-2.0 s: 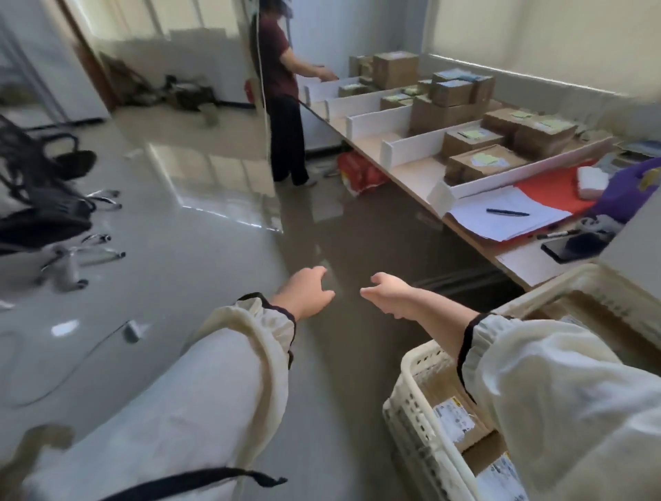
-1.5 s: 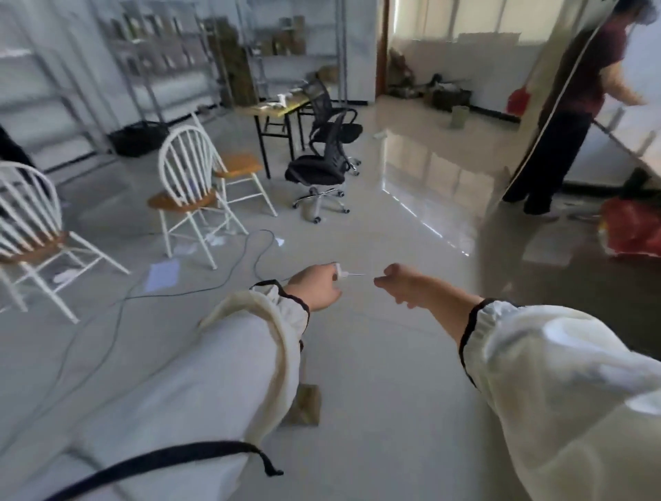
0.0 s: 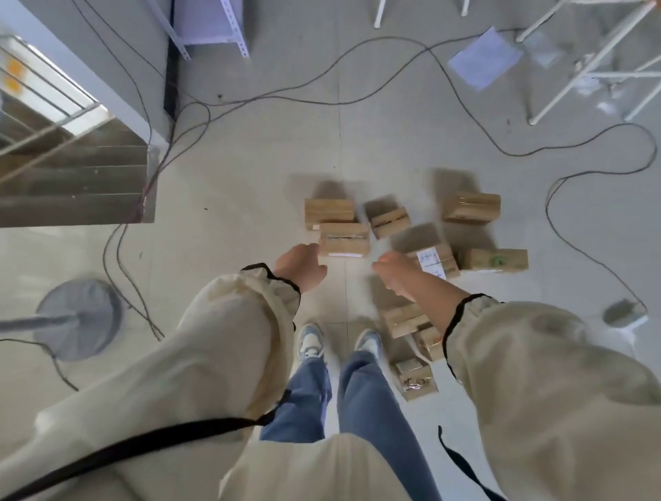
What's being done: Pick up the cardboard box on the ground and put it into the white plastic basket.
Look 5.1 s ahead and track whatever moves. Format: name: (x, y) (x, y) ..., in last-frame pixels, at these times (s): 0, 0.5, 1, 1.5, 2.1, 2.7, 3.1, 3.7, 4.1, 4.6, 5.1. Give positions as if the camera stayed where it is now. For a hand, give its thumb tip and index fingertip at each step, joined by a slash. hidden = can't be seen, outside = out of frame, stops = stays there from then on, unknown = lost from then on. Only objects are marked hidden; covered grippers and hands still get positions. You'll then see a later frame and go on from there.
flat cardboard box with white shipping label: (344, 240) (344, 240) (346, 241) (347, 259) (341, 254) (329, 260) (327, 258) (331, 253) (349, 230) (477, 158) outside
left hand: (321, 263)/(316, 248) (330, 249)/(329, 240) (332, 249)/(326, 224) (331, 252)/(326, 236) (320, 247)/(312, 238) (308, 242)/(302, 246) (309, 237)/(313, 245) (317, 238)/(321, 242) (324, 204)/(339, 214) (401, 45)/(438, 99) unknown
right hand: (375, 266)/(375, 274) (367, 242)/(365, 243) (367, 232)/(364, 231) (360, 240)/(363, 240) (362, 235)/(366, 232) (342, 261)/(345, 262) (339, 256)/(345, 258) (344, 254)/(343, 241) (372, 228)/(369, 213) outside/(541, 115) unknown

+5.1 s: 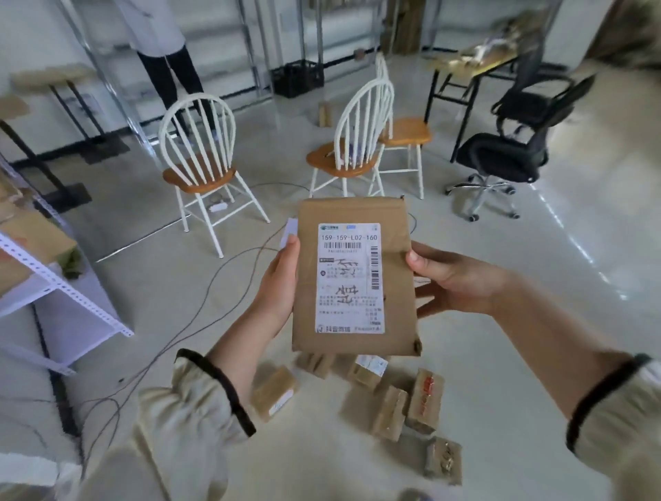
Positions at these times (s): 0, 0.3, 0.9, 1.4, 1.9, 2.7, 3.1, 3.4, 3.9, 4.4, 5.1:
flat cardboard box with white shipping label: (355, 277) (514, 289) hidden hidden hidden hidden hidden outside hidden outside outside
left hand: (293, 232)/(328, 251) (517, 224)/(542, 250) unknown
right hand: (406, 257)/(379, 247) outside/(623, 284) unknown

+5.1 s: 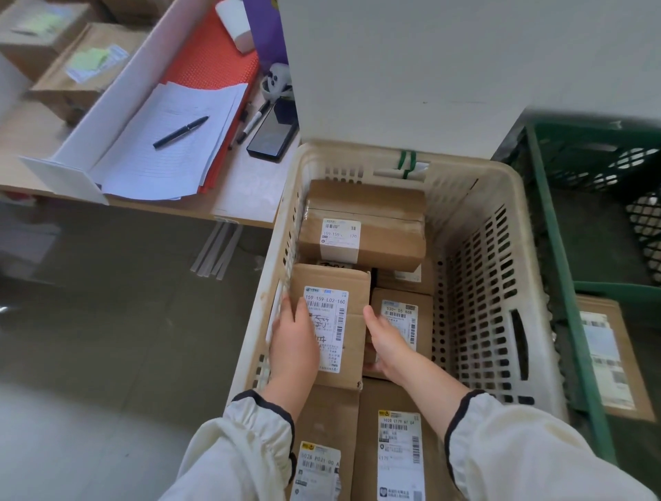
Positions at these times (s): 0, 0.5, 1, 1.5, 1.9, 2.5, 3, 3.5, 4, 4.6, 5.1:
flat cardboard box with white shipping label: (327, 325) (334, 310) (317, 300) (317, 300) hidden hidden hidden hidden hidden hidden hidden
left hand: (304, 312)/(293, 290) (319, 311)/(307, 277) (301, 336)/(291, 300) outside unknown
right hand: (363, 307)/(360, 315) (378, 293)/(391, 293) (342, 322)/(364, 289) outside unknown

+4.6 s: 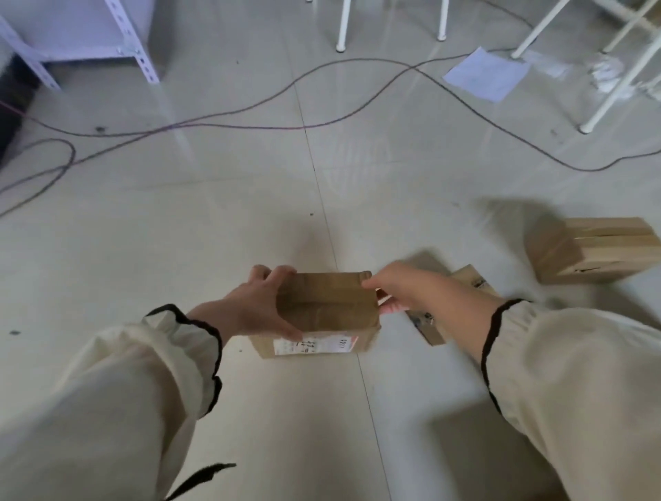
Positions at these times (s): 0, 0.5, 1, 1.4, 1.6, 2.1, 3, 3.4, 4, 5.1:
taped cardboard box marked 1100: (318, 312) (318, 298) (317, 306) (318, 300) (309, 299) (314, 299) (330, 243) hidden hidden hidden
left hand: (301, 339)/(297, 270) (293, 268)/(276, 299) (287, 275)/(273, 304) (281, 268)/(269, 274) (235, 255)/(223, 258) (277, 268)/(270, 269) (291, 193)/(299, 212) unknown
right hand: (363, 288)/(365, 290) (351, 278)/(358, 280) (348, 284)/(353, 290) (349, 296)/(358, 307) (344, 326)/(370, 350) (342, 319)/(353, 320) (362, 244)/(352, 241) unknown

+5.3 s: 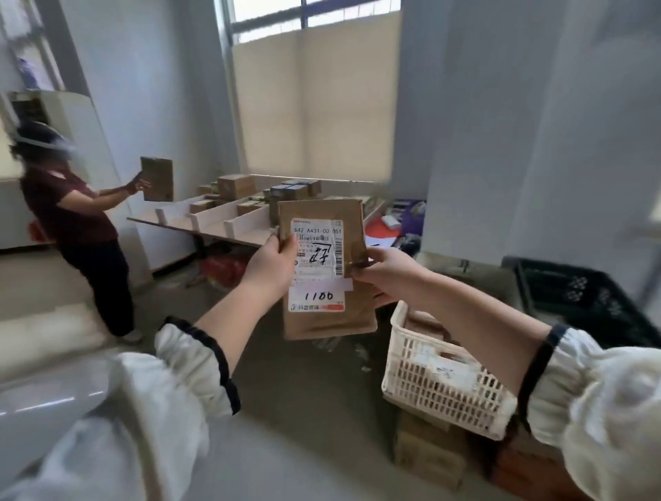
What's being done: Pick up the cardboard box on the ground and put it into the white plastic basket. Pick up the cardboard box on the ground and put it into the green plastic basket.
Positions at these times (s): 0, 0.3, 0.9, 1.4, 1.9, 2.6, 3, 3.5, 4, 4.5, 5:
taped cardboard box marked 1100: (325, 269) (449, 252) (498, 240) (493, 293) (474, 337) (464, 349) (461, 343) (461, 343) (461, 343) hidden hidden
left hand: (293, 231)/(295, 233) (422, 224)/(424, 225) (484, 227)/(479, 222) (483, 288)/(476, 283) (465, 340)/(456, 338) (454, 352)/(444, 351) (457, 293)/(449, 295) (446, 262)/(438, 265) (354, 301)/(340, 310) outside outside
right hand: (347, 269)/(341, 255) (465, 257)/(461, 246) (514, 249)/(516, 239) (504, 305)/(502, 302) (487, 351)/(482, 350) (478, 359)/(476, 362) (479, 291)/(483, 292) (470, 266)/(470, 268) (371, 290)/(365, 292) (297, 449)/(295, 457) outside

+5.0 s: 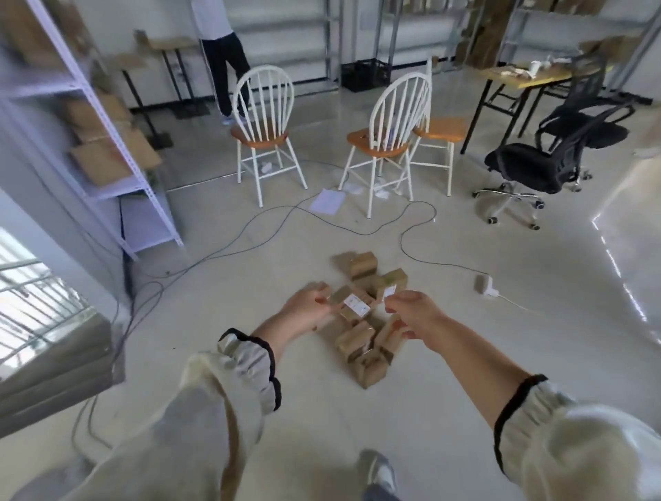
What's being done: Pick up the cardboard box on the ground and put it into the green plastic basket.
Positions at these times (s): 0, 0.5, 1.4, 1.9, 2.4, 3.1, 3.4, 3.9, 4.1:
left hand: (338, 303)/(333, 303) (326, 248)/(322, 252) (297, 236)/(294, 238) (322, 286)/(320, 280) (322, 301)/(321, 285) (318, 299)/(320, 299) (325, 281)/(324, 274) (317, 281)/(314, 287) (315, 296)/(312, 300)
right hand: (386, 303)/(384, 310) (368, 248)/(366, 255) (328, 252)/(329, 253) (331, 300)/(332, 301) (338, 295)/(339, 297) (329, 294)/(330, 295) (327, 296)/(333, 304) (332, 294)/(335, 296) (330, 300)/(334, 301)

